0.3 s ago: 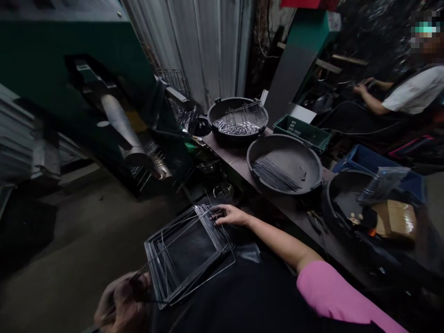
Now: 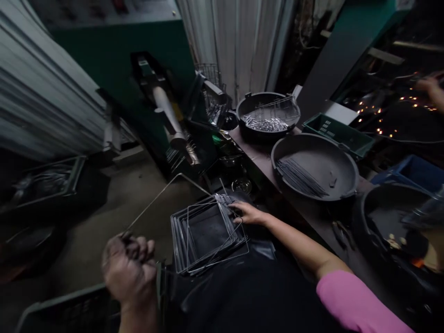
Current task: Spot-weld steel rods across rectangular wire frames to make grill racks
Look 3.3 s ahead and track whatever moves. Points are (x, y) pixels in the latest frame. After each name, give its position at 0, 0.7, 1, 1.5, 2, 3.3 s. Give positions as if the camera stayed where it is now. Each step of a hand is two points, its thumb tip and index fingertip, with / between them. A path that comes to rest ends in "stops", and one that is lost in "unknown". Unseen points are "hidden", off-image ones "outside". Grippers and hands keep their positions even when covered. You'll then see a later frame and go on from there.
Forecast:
rectangular wire frame: (173, 227) (220, 190) (224, 187) (228, 185) (227, 179) (222, 180)
stack of rectangular wire frames: (207, 235) (207, 227) (207, 227) (207, 227) (207, 227) (217, 234)
left hand: (123, 239)/(132, 241) (178, 175)/(183, 181) (201, 192)/(197, 188) (203, 188)/(201, 182) (201, 181)/(199, 176) (197, 234)/(184, 219)
right hand: (234, 223)/(227, 207) (214, 237)/(203, 222) (216, 232)/(206, 219) (216, 226)/(205, 214) (212, 218)/(203, 207) (211, 218)/(201, 206)

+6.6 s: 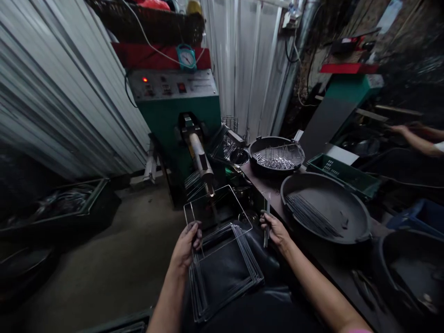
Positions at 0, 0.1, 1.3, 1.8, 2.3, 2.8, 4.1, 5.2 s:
rectangular wire frame: (218, 220) (214, 229) (218, 229) (221, 229) (220, 224) (220, 222) (205, 182) (204, 187)
bunch of thin steel rods: (267, 220) (267, 219) (223, 258) (226, 258) (228, 252) (232, 247) (226, 190) (246, 200)
left hand: (199, 224)/(199, 224) (194, 231)/(195, 229) (200, 231)/(203, 230) (199, 231)/(204, 231) (201, 226)/(204, 227) (202, 224)/(205, 225) (191, 181)/(191, 185) (190, 186)/(189, 188)
right hand: (264, 215)/(263, 212) (265, 214)/(264, 212) (235, 263)/(219, 243) (233, 261)/(220, 247) (233, 253)/(221, 242) (234, 252)/(221, 240) (225, 192)/(225, 192) (247, 207)/(247, 205)

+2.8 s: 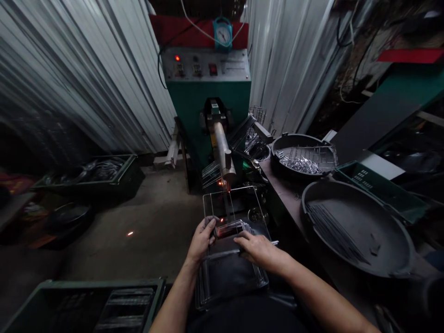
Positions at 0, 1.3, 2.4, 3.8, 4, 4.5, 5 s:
rectangular wire frame: (234, 220) (224, 175) (221, 179) (208, 236) (215, 232) stops
bunch of thin steel rods: (243, 249) (244, 187) (264, 201) (258, 227) (238, 260) (234, 257) (232, 252)
left hand: (216, 218)/(218, 220) (209, 171)/(209, 175) (207, 175)/(206, 178) (190, 235)/(192, 233) (195, 231)/(197, 231) stops
right hand: (244, 254)/(232, 239) (242, 188)/(242, 188) (263, 209)/(264, 206) (257, 234)/(253, 225) (247, 267)/(234, 242) (243, 261)/(232, 247) (243, 259)/(234, 246)

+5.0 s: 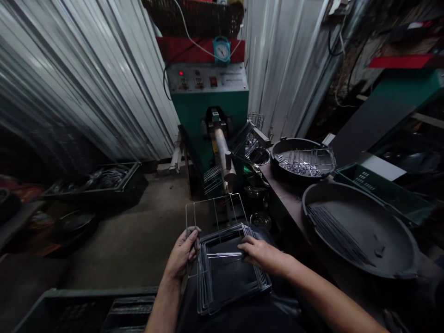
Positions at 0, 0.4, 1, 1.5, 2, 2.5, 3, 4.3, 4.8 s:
rectangular wire frame: (217, 232) (217, 229) (217, 211) (214, 189) (212, 182) (220, 195) hidden hidden hidden
bunch of thin steel rods: (234, 254) (235, 248) (257, 200) (251, 195) (247, 191) (243, 188) (262, 215) (279, 231) (275, 229)
left hand: (197, 231)/(200, 231) (199, 228)/(201, 228) (198, 207)/(199, 209) (197, 185)/(198, 188) (196, 180)/(196, 182) (204, 195)/(206, 197) (206, 228)/(208, 227) (214, 249)/(210, 238) (207, 247)/(208, 247)
right hand: (246, 261)/(236, 249) (246, 255)/(236, 246) (252, 205)/(251, 198) (228, 185)/(229, 184) (225, 178)/(228, 180) (237, 189)/(237, 189) (260, 209)/(258, 210) (278, 236)/(275, 230) (271, 231)/(269, 228)

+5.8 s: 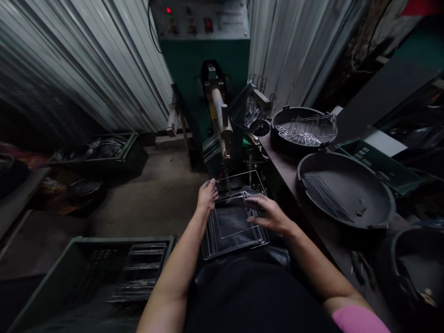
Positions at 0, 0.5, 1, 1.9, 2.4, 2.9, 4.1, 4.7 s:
rectangular wire frame: (241, 203) (248, 190) (250, 188) (253, 178) (246, 171) (239, 144) (214, 166) (215, 193)
bunch of thin steel rods: (248, 208) (225, 227) (225, 218) (226, 206) (283, 165) (261, 143) (262, 182) (273, 179)
left hand: (216, 178)/(217, 183) (221, 167)/(222, 173) (231, 180)/(227, 177) (234, 172)/(233, 173) (228, 165)/(227, 169) (225, 138)/(220, 143) (199, 165)/(198, 168) (198, 189)/(198, 188)
right hand: (250, 221)/(245, 201) (235, 228)/(225, 212) (238, 219)/(227, 206) (236, 207)/(228, 195) (273, 176)/(272, 174) (260, 148)/(262, 150) (260, 187)/(258, 186) (268, 185)/(266, 183)

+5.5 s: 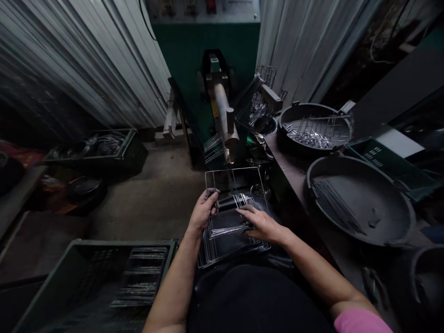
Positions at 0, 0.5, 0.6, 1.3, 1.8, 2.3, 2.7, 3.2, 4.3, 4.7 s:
rectangular wire frame: (236, 201) (237, 200) (237, 199) (239, 190) (238, 191) (229, 150) (226, 148) (227, 148) (216, 201) (222, 203)
bunch of thin steel rods: (234, 228) (234, 228) (234, 227) (235, 216) (242, 212) (249, 157) (243, 157) (243, 157) (280, 185) (278, 196)
left hand: (218, 193)/(218, 193) (218, 193)/(219, 193) (218, 193)/(219, 193) (220, 186)/(220, 186) (219, 183)/(219, 184) (212, 144)/(210, 148) (212, 144)/(209, 148) (212, 142)/(208, 146) (197, 196)/(198, 196) (201, 199)/(202, 199)
right hand: (245, 235)/(234, 210) (244, 233)/(234, 211) (244, 232)/(234, 211) (244, 225)/(234, 204) (253, 217)/(247, 208) (249, 162)/(250, 162) (246, 160)/(247, 162) (245, 159)/(246, 158) (276, 189)/(276, 186) (275, 191)/(274, 188)

